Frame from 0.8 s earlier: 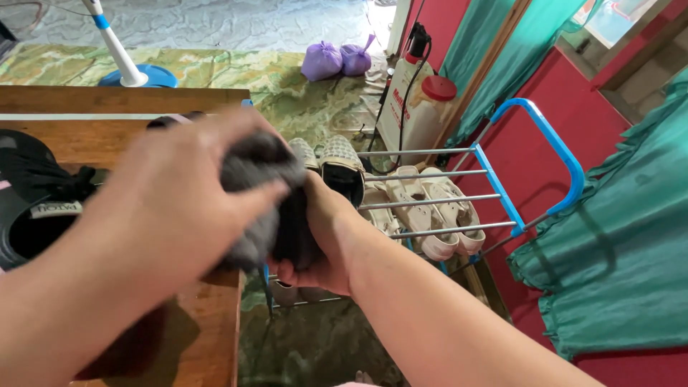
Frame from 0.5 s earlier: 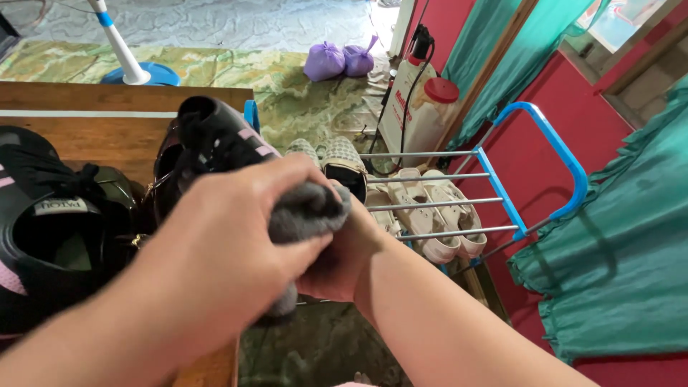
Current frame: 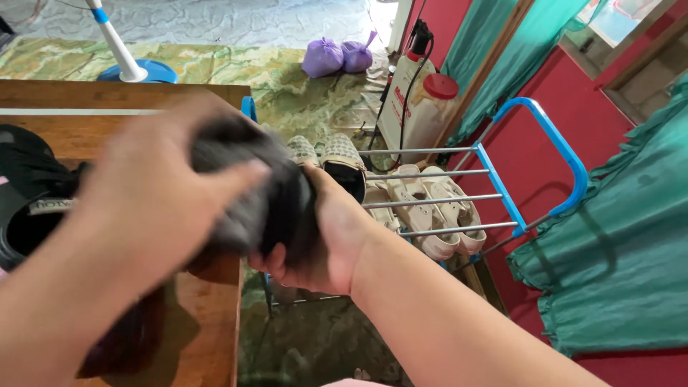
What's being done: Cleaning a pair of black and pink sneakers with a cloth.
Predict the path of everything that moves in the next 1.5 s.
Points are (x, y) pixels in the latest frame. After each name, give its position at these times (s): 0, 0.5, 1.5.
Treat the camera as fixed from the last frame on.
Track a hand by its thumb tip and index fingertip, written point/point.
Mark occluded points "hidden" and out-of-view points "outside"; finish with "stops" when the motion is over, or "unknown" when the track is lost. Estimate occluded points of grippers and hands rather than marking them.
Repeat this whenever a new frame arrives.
dark grey cloth: (234, 183) (235, 178) (214, 158)
black and pink sneaker: (277, 204) (251, 202) (241, 215)
left hand: (263, 174)/(246, 148) (251, 195)/(238, 163) (236, 179)/(227, 145)
right hand: (298, 167)/(263, 193) (284, 149)/(252, 212) (250, 185)/(317, 193)

